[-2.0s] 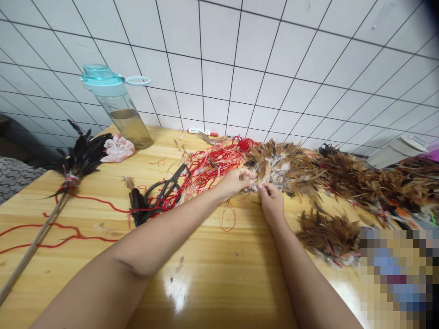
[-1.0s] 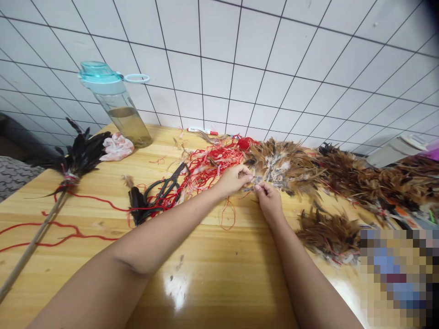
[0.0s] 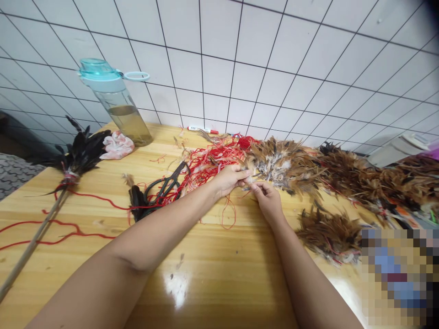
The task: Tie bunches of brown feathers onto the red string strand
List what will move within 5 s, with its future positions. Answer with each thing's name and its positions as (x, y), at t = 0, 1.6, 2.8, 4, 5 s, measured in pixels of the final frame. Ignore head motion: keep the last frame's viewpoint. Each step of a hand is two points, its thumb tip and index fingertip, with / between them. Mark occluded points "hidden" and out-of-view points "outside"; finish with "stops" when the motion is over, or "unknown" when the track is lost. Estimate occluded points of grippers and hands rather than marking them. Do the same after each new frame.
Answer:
small bunch of brown feathers: (254, 178) (265, 176) (258, 177) stops
left hand: (255, 172)/(248, 176) (245, 189)/(243, 190) (256, 181)/(251, 181) (239, 168)/(240, 170) (256, 170)/(252, 170)
right hand: (251, 185)/(250, 188) (265, 181)/(259, 184) (253, 183)/(253, 189) (257, 182)/(255, 187) (257, 181)/(256, 188)

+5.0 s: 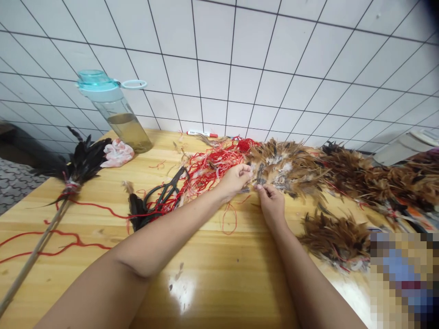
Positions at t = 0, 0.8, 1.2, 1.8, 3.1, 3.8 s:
left hand: (256, 175)/(252, 175) (260, 181)/(254, 182) (258, 180)/(252, 181) (258, 179)/(251, 178) (260, 183)/(255, 182) (257, 187)/(254, 189)

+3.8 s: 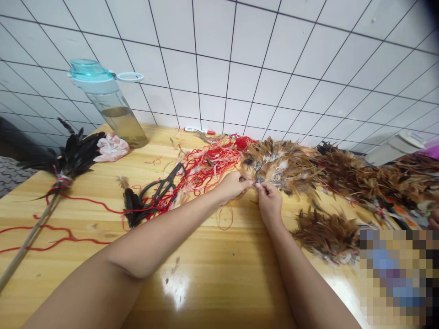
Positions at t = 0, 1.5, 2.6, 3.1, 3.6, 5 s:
small bunch of brown feathers: (259, 177) (256, 179) (254, 182) (251, 181) stops
left hand: (254, 184)/(251, 185) (250, 183)/(249, 186) (254, 182)/(248, 185) (251, 177)/(245, 181) (250, 185)/(245, 187) (248, 175)/(245, 178)
right hand: (257, 184)/(255, 189) (254, 185)/(253, 193) (250, 187)/(249, 194) (249, 187)/(247, 190) (249, 188)/(246, 195) (251, 185)/(248, 187)

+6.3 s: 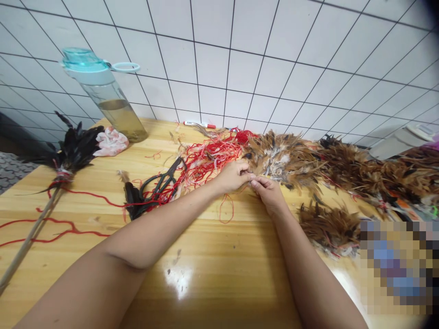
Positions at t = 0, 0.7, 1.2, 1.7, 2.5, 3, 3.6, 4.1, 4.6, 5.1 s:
small bunch of brown feathers: (253, 175) (261, 173) (261, 172) (258, 173) (255, 174) (259, 172) (264, 169) (263, 171) (262, 170) (258, 171)
left hand: (255, 177)/(245, 179) (236, 182)/(235, 184) (249, 169)/(250, 167) (255, 178)/(251, 177) (253, 173)/(250, 173) (246, 173)/(245, 172) (235, 166)/(240, 166) (235, 166)/(239, 167) (253, 177)/(249, 176) (254, 177)/(251, 177)

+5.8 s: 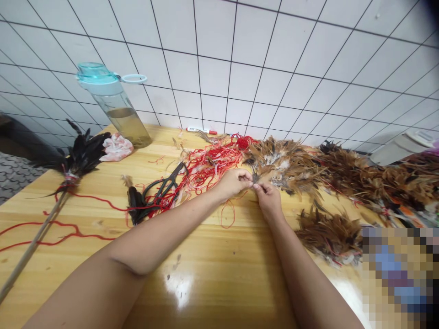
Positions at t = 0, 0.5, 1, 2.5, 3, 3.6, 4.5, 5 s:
left hand: (254, 185)/(252, 183) (236, 173)/(238, 173) (234, 176)/(239, 178) (256, 181)/(253, 181) (256, 184)/(253, 182) (245, 180)/(246, 183) (246, 186)/(246, 186) (245, 183)/(251, 185)

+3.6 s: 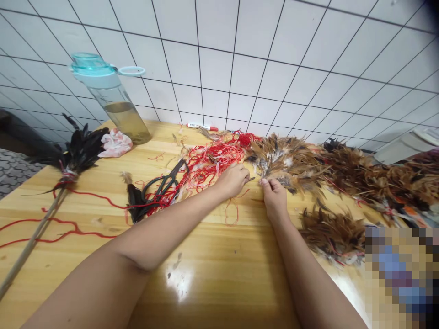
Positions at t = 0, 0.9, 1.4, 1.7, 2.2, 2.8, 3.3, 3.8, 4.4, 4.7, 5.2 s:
small bunch of brown feathers: (265, 173) (265, 173) (263, 173) (262, 174) (260, 176) (260, 176) (259, 176) (260, 176) (257, 177) stops
left hand: (247, 178)/(247, 180) (248, 184)/(248, 184) (248, 181)/(253, 183) (248, 177)/(254, 182) (252, 179)/(256, 182) (250, 167)/(254, 163) (256, 180)/(254, 184) (261, 184)/(255, 187) (259, 182)/(250, 184) (255, 175)/(248, 178) (256, 177)/(248, 180)
right hand: (263, 179)/(261, 184) (265, 180)/(261, 184) (262, 181)/(259, 186) (260, 182)/(258, 187) (255, 183)/(256, 189) (258, 183)/(261, 191) (258, 184)/(260, 192) (259, 183)/(261, 191) (255, 185)/(253, 191) (254, 183)/(251, 183) (251, 185)/(251, 190)

